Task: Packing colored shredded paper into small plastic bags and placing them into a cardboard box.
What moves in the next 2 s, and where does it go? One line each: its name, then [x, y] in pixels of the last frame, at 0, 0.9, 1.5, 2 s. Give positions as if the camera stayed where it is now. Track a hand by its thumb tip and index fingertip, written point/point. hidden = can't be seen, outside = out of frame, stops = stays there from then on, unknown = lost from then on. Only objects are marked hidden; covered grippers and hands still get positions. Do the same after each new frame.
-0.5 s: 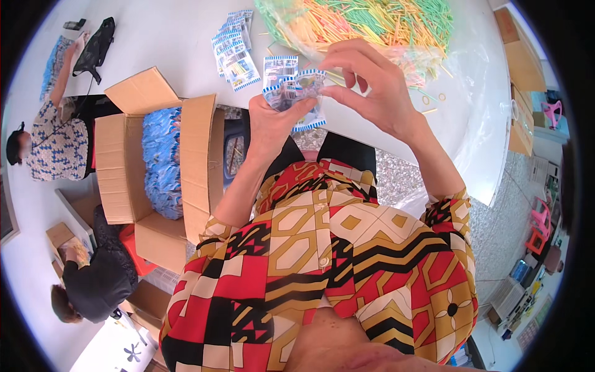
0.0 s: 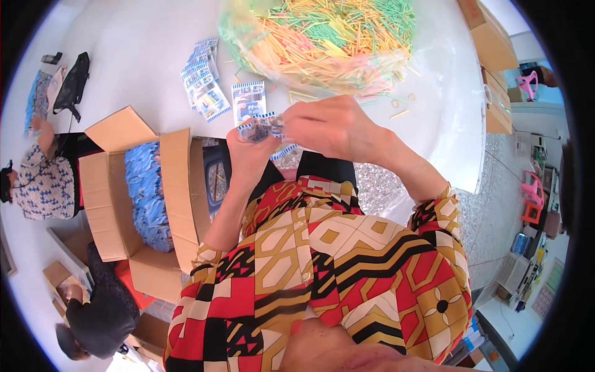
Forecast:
small clear plastic bag with blue-striped edge: [262, 127] [271, 124] [273, 125] [292, 122]
small bunch of green paper strips: hidden hidden [352, 28] [369, 108]
left hand: [280, 130]/[276, 119] [289, 131]/[283, 119] [293, 134]/[286, 119] [307, 134]/[302, 121]
right hand: [297, 136]/[295, 133] [338, 36]/[340, 29] [342, 33]/[342, 34] [358, 108]/[358, 105]

